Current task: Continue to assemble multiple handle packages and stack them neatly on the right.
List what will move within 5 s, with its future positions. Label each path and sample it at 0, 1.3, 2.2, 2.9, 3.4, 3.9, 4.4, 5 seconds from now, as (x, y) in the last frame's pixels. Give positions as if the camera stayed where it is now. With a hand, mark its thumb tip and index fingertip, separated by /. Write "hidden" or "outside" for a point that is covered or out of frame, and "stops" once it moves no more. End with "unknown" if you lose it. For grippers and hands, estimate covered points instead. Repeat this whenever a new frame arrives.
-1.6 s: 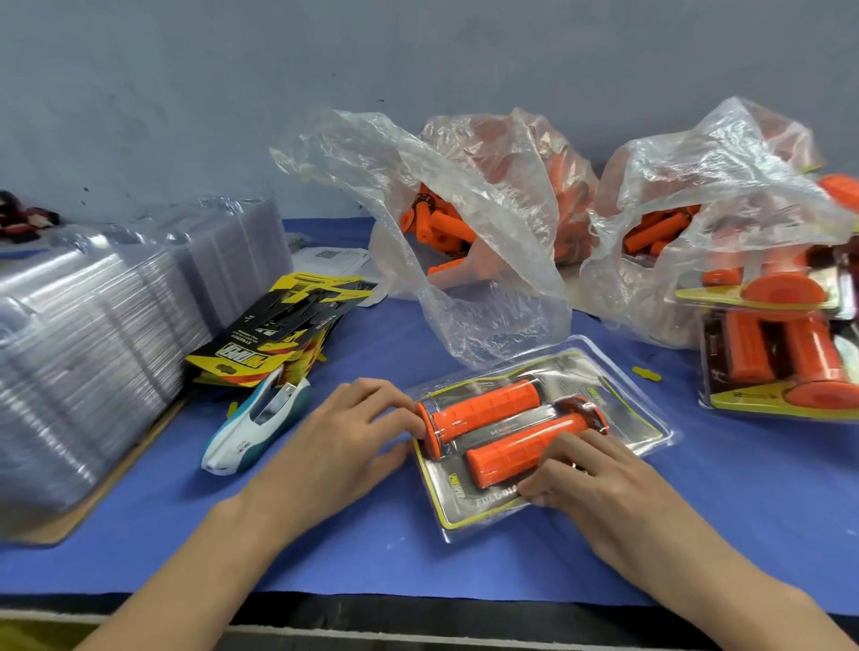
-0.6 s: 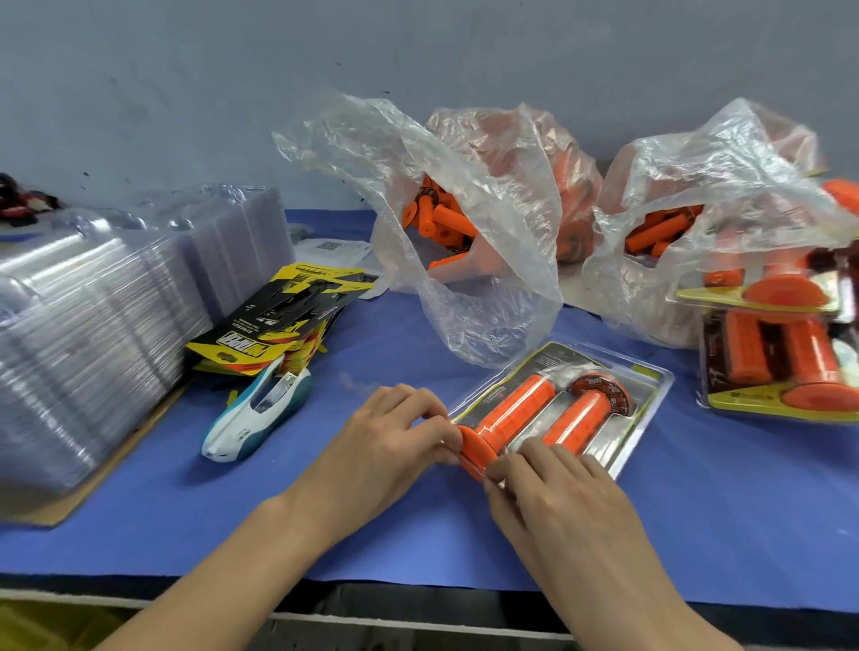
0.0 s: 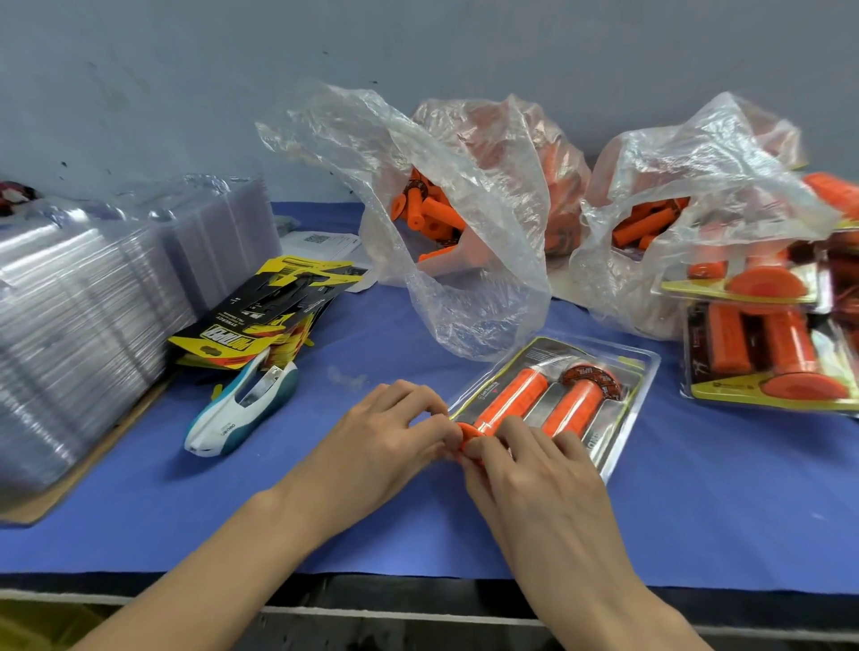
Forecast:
clear blister package with two orange grips: (542, 416) (524, 408) (502, 415) (503, 411) (508, 383) (512, 385) (513, 381) (506, 371)
left hand: (454, 440)/(446, 434) (450, 433)/(413, 412) (465, 377)/(429, 415) (507, 339)/(490, 353) (548, 347)/(545, 335) (496, 424)/(499, 426) (439, 414)/(434, 416) (425, 406)/(415, 405)
right hand: (488, 464)/(490, 475) (471, 443)/(490, 462) (439, 473)/(455, 485) (598, 347)/(609, 356) (571, 365)/(573, 389) (592, 361)/(597, 382) (594, 352)/(618, 325) (561, 448)/(524, 422)

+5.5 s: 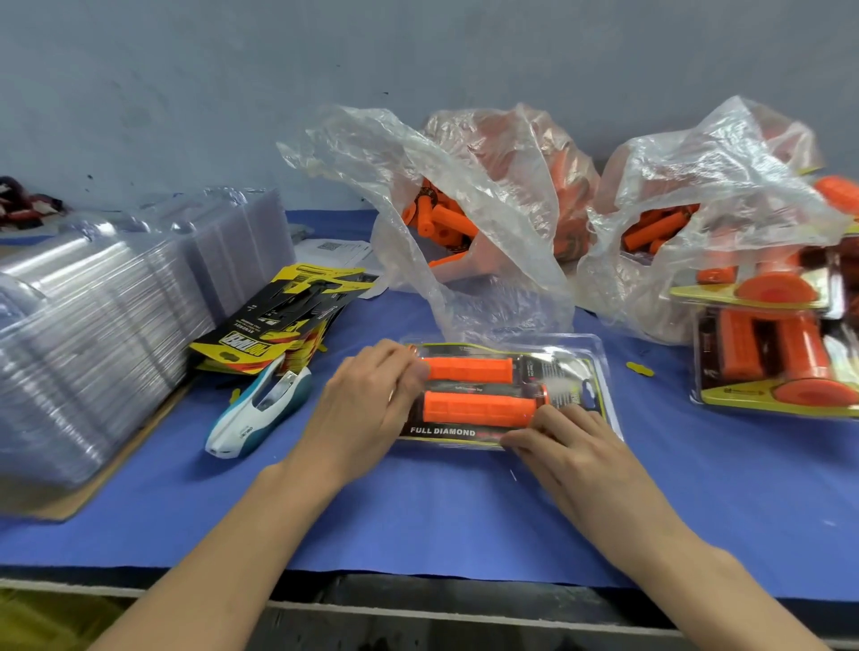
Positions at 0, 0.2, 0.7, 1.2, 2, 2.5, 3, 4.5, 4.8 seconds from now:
clear blister package with two orange grips: (503, 393) (467, 408) (467, 407) (470, 399) (474, 402) (484, 397) stops
teal and white stapler: (258, 409) (258, 409) (258, 409) (258, 409) (258, 409) (258, 409) (258, 409) (335, 480) (384, 480)
left hand: (421, 363)/(422, 376) (445, 347)/(439, 368) (496, 361)/(482, 387) (531, 298)/(530, 329) (376, 387)/(383, 407) (384, 358)/(365, 395) (335, 335)/(324, 359) (380, 408)/(387, 489) (427, 411)/(428, 465)
right hand: (527, 457)/(512, 446) (496, 457)/(484, 456) (497, 444)/(478, 444) (504, 452)/(489, 447) (519, 454)/(502, 449) (522, 454)/(503, 448) (531, 459)/(491, 435) (510, 445)/(479, 424) (504, 442)/(481, 426)

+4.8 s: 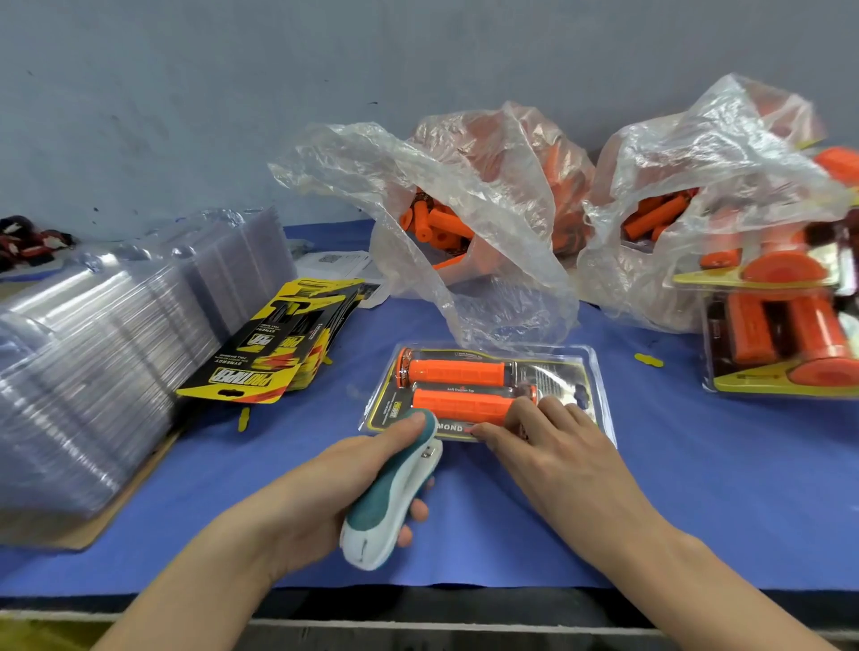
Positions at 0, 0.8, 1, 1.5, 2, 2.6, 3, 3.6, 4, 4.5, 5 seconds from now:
clear blister package with two orange grips: (489, 396) (488, 397) (489, 396) (493, 399) (494, 396) (499, 395) (501, 400) (480, 433) (487, 444) (467, 483) (510, 404)
teal and white stapler: (391, 491) (425, 476) (427, 478) (433, 486) (426, 482) (261, 448) stops
left hand: (430, 418)/(436, 472) (450, 399)/(477, 447) (453, 401)/(475, 452) (458, 401)/(478, 457) (458, 397)/(476, 461) (330, 385)/(308, 366) (385, 393)/(395, 417) (398, 373)/(404, 372) (390, 376)/(395, 376) (435, 386)/(429, 361) (559, 457)/(549, 435)
right hand: (512, 444)/(488, 430) (510, 442)/(480, 433) (510, 439)/(483, 436) (481, 438)/(461, 405) (477, 437)/(461, 401) (487, 430)/(473, 434) (477, 433)/(475, 440) (522, 374)/(512, 369) (548, 397)/(556, 424) (511, 411)/(501, 436) (570, 408)/(553, 416)

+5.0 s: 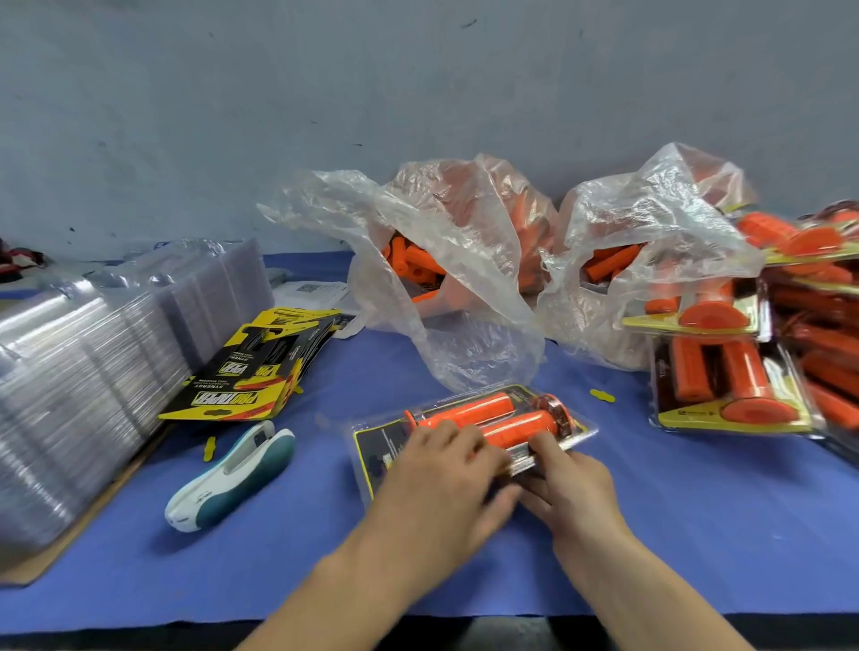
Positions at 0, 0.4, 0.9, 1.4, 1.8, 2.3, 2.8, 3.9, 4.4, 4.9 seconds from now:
clear blister package with two orange grips: (470, 436) (485, 427) (518, 418) (525, 419) (519, 419) (519, 421) (540, 417) (526, 425) stops
teal and white stapler: (231, 477) (231, 477) (231, 477) (231, 477) (231, 477) (231, 477) (231, 477) (332, 477) (412, 477) (416, 473)
left hand: (511, 488)/(504, 467) (478, 454)/(480, 460) (421, 437)/(410, 452) (440, 470)/(425, 466) (437, 461)/(418, 458) (469, 467)/(477, 463) (455, 456)/(461, 455) (373, 441)/(354, 468) (439, 414)/(457, 463) (440, 413)/(457, 453)
right hand: (526, 441)/(510, 449) (536, 437)/(516, 439) (567, 433)/(554, 436) (573, 429)/(561, 437) (492, 469)/(504, 439) (529, 466)/(527, 466) (555, 463)/(549, 460) (502, 473)/(468, 445) stops

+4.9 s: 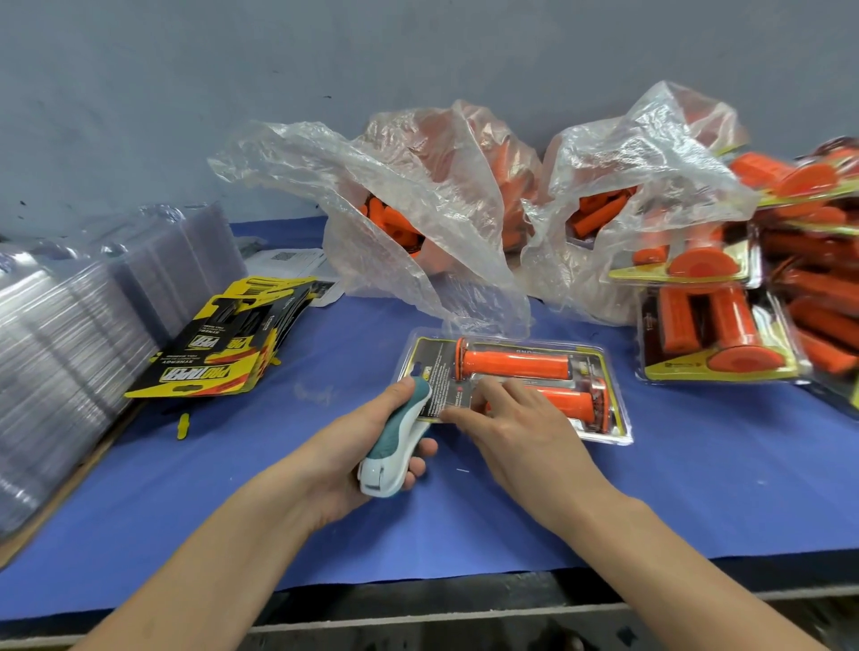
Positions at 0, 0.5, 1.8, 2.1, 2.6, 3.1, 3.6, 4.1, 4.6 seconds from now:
clear blister package with two orange grips: (510, 385) (518, 390) (518, 387) (501, 391) (448, 330) (459, 405) (455, 417) (504, 375) (514, 365)
teal and white stapler: (395, 439) (402, 450) (281, 429) (264, 425) (253, 425) stops
left hand: (420, 377)/(440, 416) (429, 382)/(444, 431) (314, 381)/(270, 435) (262, 368)/(253, 390) (363, 313)/(399, 331) (385, 327)/(409, 360) (392, 309)/(413, 331) (425, 347)/(427, 400) (448, 373)/(469, 394)
right hand: (481, 435)/(447, 412) (449, 433)/(428, 376) (455, 412)/(446, 414) (442, 382)/(440, 398) (486, 199)/(488, 224) (498, 293)/(485, 306) (483, 299)/(472, 317) (575, 296)/(556, 309) (576, 371)/(537, 378)

